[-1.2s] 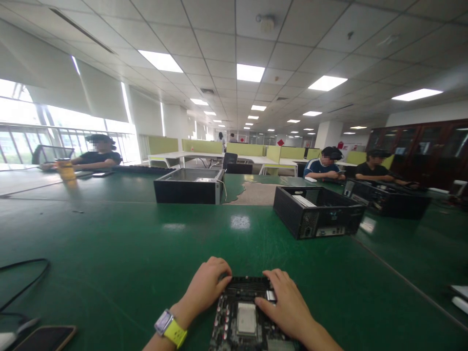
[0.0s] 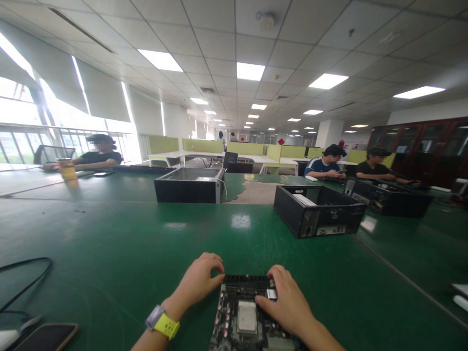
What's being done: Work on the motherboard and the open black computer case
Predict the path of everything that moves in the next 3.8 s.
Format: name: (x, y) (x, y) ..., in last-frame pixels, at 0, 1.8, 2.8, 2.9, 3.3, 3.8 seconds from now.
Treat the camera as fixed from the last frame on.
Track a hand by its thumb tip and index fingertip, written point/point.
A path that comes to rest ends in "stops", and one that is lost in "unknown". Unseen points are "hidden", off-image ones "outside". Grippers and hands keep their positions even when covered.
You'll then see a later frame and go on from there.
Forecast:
motherboard: (247, 317) hidden (125, 258) (124, 259) (125, 259) (127, 253)
right hand: (262, 297)/(267, 280) (268, 278)/(268, 266) (310, 210)/(319, 204) (307, 213)/(315, 205) (301, 207)/(316, 208) (299, 210)/(315, 211)

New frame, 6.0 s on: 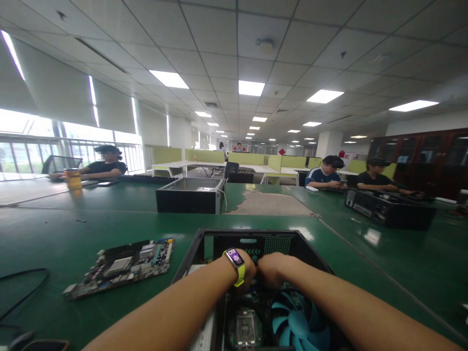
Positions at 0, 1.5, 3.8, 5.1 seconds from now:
motherboard: (124, 266) (124, 266) (125, 268) (229, 325)
open black computer case with teal fan: (260, 297) (260, 297) (316, 248) (329, 228)
left hand: (247, 302)/(242, 291) (242, 313)/(241, 300) (162, 274)/(160, 269) unknown
right hand: (271, 289)/(267, 283) (270, 296)/(267, 282) (277, 279)/(263, 258) (238, 304)/(241, 271)

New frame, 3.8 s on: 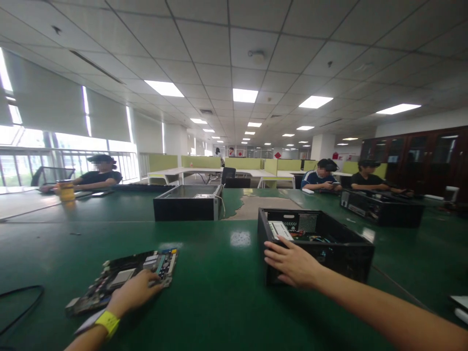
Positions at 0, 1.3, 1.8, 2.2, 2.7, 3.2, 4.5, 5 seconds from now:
motherboard: (126, 279) (232, 329) (252, 330) (246, 334) (246, 335) (246, 335) hidden (179, 289)
open black computer case with teal fan: (313, 249) (325, 229) stops
right hand: (278, 282)/(264, 262) (240, 309)/(242, 276) (252, 313)/(249, 306) (258, 310)/(254, 308) (262, 309)/(253, 302) (262, 309)/(253, 301) (263, 274)/(259, 280) (266, 271)/(262, 275)

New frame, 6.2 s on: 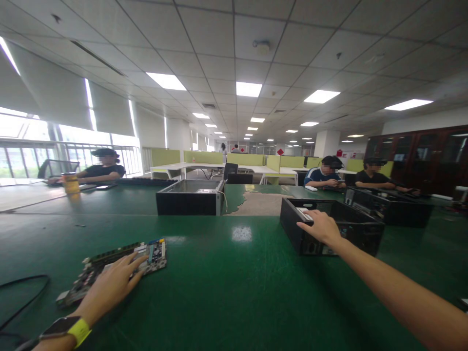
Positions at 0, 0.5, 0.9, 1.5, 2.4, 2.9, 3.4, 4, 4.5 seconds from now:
open black computer case with teal fan: (331, 226) (330, 226) (330, 227) (318, 249) (278, 295) (265, 303) stops
multicolored power cable bundle: hidden hidden hidden (301, 233) (256, 274) hidden hidden hidden hidden
left hand: (142, 270)/(146, 255) (146, 273)/(149, 259) (157, 273)/(160, 258) (223, 262)/(227, 249) (254, 328)/(249, 330) (254, 312)/(251, 300) (242, 315)/(246, 298) (241, 314)/(245, 299) (244, 320)/(242, 306)
right hand: (299, 222)/(304, 212) (302, 223)/(315, 216) (302, 223)/(316, 218) (282, 252)/(301, 249) (267, 279)/(275, 282) (263, 320)/(253, 299) (264, 285)/(263, 279) (272, 287)/(268, 281) (269, 287)/(267, 281)

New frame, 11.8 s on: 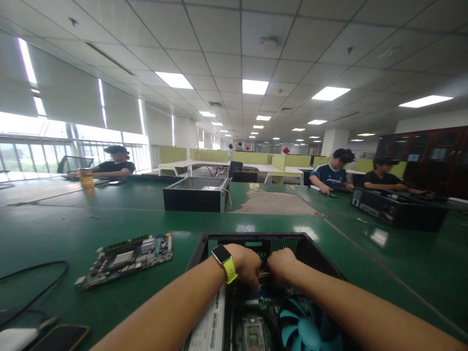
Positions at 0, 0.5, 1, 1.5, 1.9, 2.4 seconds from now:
motherboard: (128, 258) (128, 258) (127, 258) (127, 258) (163, 260) hidden
open black computer case with teal fan: (268, 299) (265, 299) (260, 298) (297, 276) (311, 225) (313, 224)
multicolored power cable bundle: (263, 275) (258, 275) (253, 276) (253, 276) hidden hidden
left hand: (257, 295)/(251, 287) (232, 213)/(232, 211) unknown
right hand: (276, 290)/(272, 272) (201, 323)/(213, 294) (270, 338)/(274, 341) (232, 343)/(222, 327) (297, 250)/(293, 237) (280, 261)/(281, 248)

